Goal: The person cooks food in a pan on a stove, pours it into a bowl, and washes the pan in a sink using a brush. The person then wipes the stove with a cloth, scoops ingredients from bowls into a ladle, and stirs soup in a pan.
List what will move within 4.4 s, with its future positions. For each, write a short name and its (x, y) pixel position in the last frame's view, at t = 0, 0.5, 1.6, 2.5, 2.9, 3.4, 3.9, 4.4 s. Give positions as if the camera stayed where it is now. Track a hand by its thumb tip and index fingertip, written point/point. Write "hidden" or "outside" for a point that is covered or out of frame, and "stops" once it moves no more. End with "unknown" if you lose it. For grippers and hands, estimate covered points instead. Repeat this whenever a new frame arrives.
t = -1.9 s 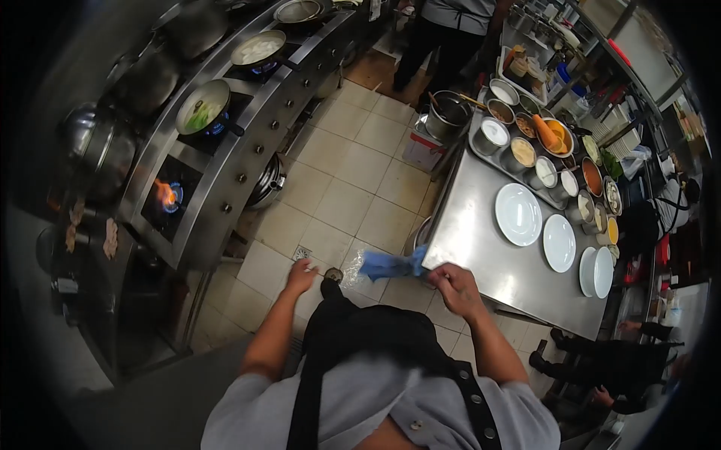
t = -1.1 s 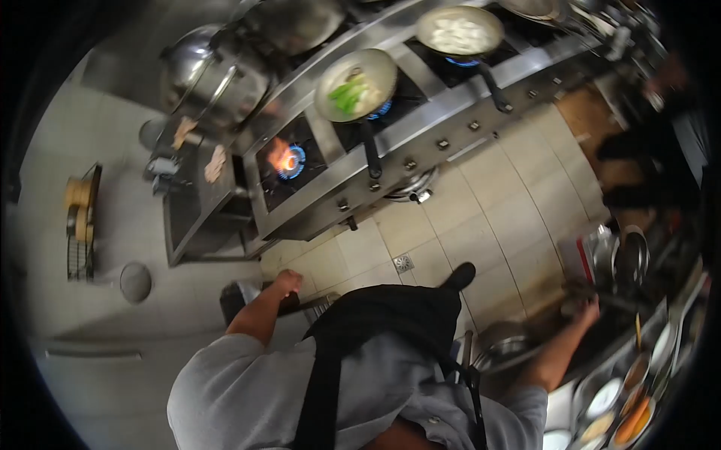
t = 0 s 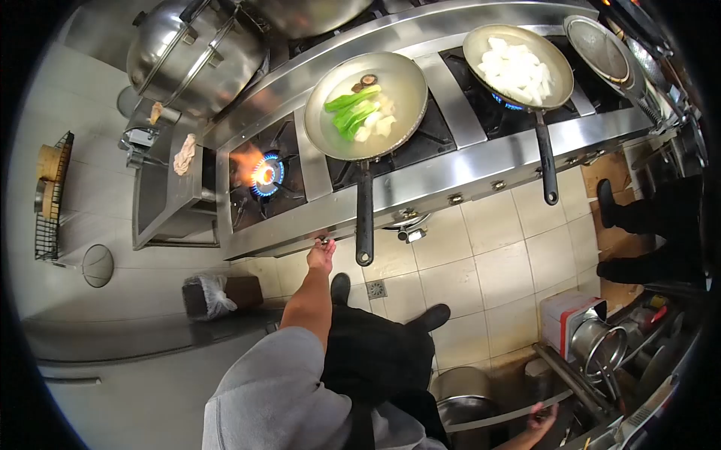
stove knob: (323, 240) hidden hidden hidden hidden hidden hidden (276, 299)
metal tongs: hidden (519, 362) (125, 5) (158, 4) (169, 10) outside hidden hidden
domed steel steamer lid: (158, 43) hidden (172, 18) (150, 30) (153, 28) (146, 30) (201, 20) hidden
bamboo basket of white buns: hidden hidden (154, 47) (150, 46) (163, 38) (112, 30) hidden hidden
left hand: (316, 240)/(321, 238) (329, 283)/(332, 277) (106, 33)/(109, 40) (88, 63)/(94, 69) (88, 61)/(96, 65) (90, 57)/(95, 65) (150, 5)/(157, 6) (123, 45)/(130, 30)
right hand: (555, 405)/(544, 409) (485, 384)/(493, 379) (94, 33)/(108, 9) (157, 7)/outside (168, 9)/outside outside unknown

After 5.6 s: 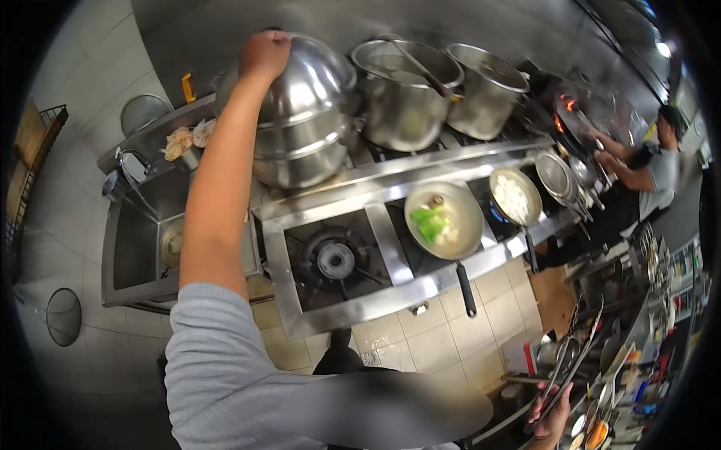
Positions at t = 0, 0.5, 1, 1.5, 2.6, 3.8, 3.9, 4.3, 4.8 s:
metal tongs: (569, 366) (442, 92) (313, 61) hidden (314, 56) (326, 58) (327, 62) (486, 161) (514, 404)
domed steel steamer lid: (299, 79) (300, 79) (257, 71) hidden (246, 68) (254, 65) (258, 63) (288, 86) (296, 81)
bamboo basket with meat dish: (281, 124) (281, 124) (281, 124) (281, 124) (288, 95) (284, 91) (284, 91) hidden hidden
left hand: (290, 38)/(283, 38) (262, 20)/(252, 24) (194, 17)/(188, 32) unknown
right hand: (575, 382)/(543, 387) (478, 121)/(494, 110) (327, 58)/(319, 41) unknown

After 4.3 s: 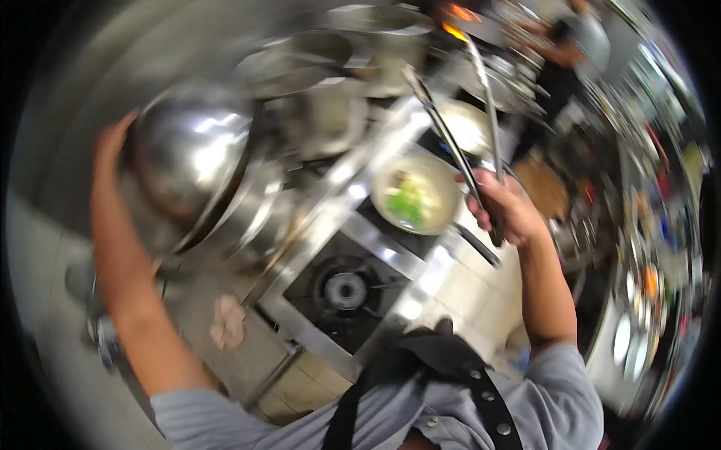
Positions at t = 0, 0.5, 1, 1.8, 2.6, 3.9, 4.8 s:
metal tongs: (467, 146) (570, 305) hidden hidden hidden hidden hidden
long metal ladle: hidden hidden hidden hidden (197, 432) (126, 377) (136, 365)
left hand: (132, 113)/(126, 129) (271, 147)/(249, 143) (496, 323)/(489, 325) (341, 427)/(323, 435) outside (167, 361)/(158, 347) (148, 343)/(154, 340)
right hand: (485, 171)/(464, 185) (565, 317)/(567, 312) (589, 261)/(588, 263) (514, 310)/(515, 313) (346, 357)/(343, 354) (170, 388)/(174, 385) (186, 365)/(180, 355)

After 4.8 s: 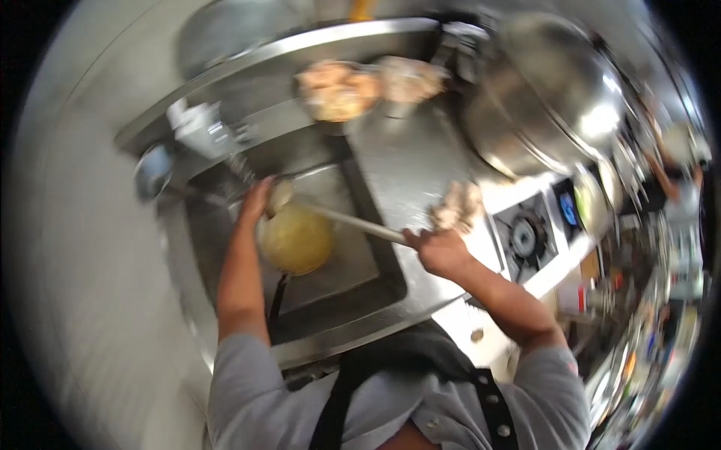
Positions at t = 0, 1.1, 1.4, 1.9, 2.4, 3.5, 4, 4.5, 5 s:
long metal ladle: (344, 219) (639, 86) hidden hidden hidden hidden hidden hidden hidden
bamboo wok brush: hidden hidden hidden hidden hidden (319, 220) (307, 249) (287, 279) (298, 238)
frying pan with black handle and scorched underside: (299, 240) (299, 240) (299, 240) (299, 240) (299, 240) (297, 231) (275, 245) (275, 242) (282, 244)
left hand: (270, 183)/(274, 183) (240, 296)/(238, 295) (207, 340)/(170, 318) unknown
right hand: (427, 247)/(410, 229) (636, 120)/(638, 112) (614, 115)/(614, 105) (643, 125)/(643, 117) (617, 204)/(618, 189) (333, 246)/(334, 230) (326, 275)/(320, 262) (316, 284)/(304, 271) (321, 264)/(314, 249)

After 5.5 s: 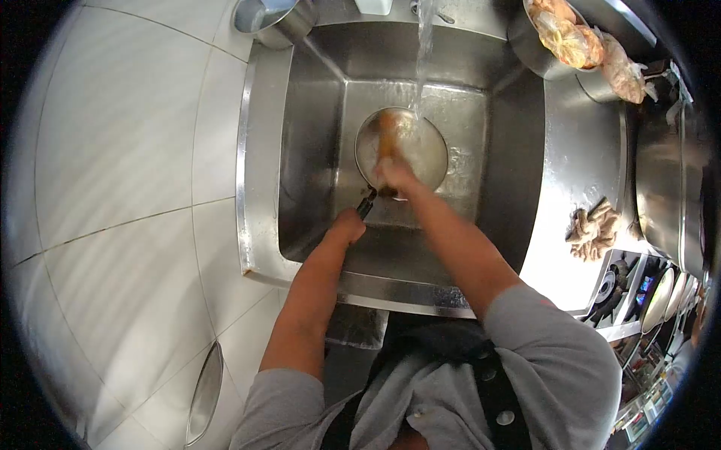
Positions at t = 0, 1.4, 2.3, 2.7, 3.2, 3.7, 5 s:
bamboo wok brush: (388, 144) (416, 197) (396, 186) (388, 193) (398, 188) (435, 161) (558, 201)
frying pan with black handle and scorched underside: (401, 153) (405, 161) (402, 162) (405, 161) (406, 161) (404, 161) (443, 143)
left hand: (357, 231)/(353, 231) (350, 223)/(346, 222) (344, 224)/(339, 219) (344, 219)/(342, 216) (347, 219)/(344, 218) (346, 217)/(342, 216) (432, 214)/(428, 218)
right hand: (373, 181)/(379, 161) (441, 219)/(428, 195) (439, 219)/(422, 196) (393, 206)/(396, 173) (421, 217)/(414, 188) (440, 201)/(436, 180) (558, 270)/(560, 230)

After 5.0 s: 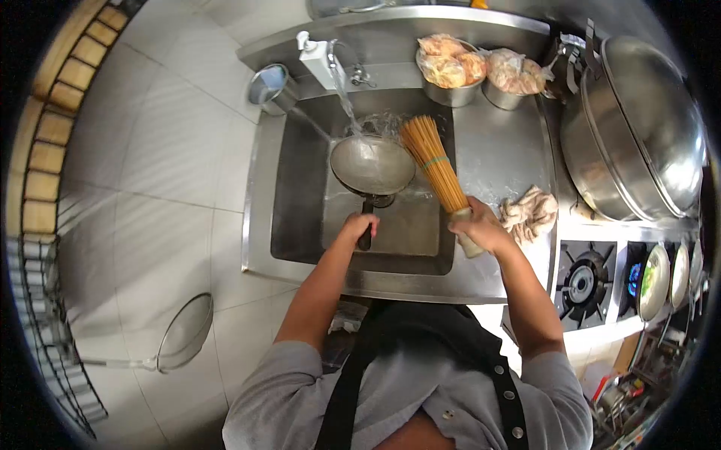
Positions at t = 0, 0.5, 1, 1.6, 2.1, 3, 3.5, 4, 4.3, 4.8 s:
bamboo wok brush: (440, 178) (345, 184) (340, 190) (352, 167) (404, 176) hidden hidden hidden hidden hidden
frying pan with black handle and scorched underside: (372, 165) (326, 147) (325, 142) (367, 161) (347, 158) (308, 165) (288, 169) (288, 173) (289, 181) (294, 197)
left hand: (375, 219)/(372, 222) (318, 240)/(315, 236) (315, 224)/(311, 220) (366, 236)/(362, 236) (347, 242)/(341, 242) unknown
right hand: (454, 227)/(458, 203) (364, 220)/(364, 191) (372, 204)/(361, 185) (356, 192)/(364, 172) (419, 207)/(409, 182) unknown

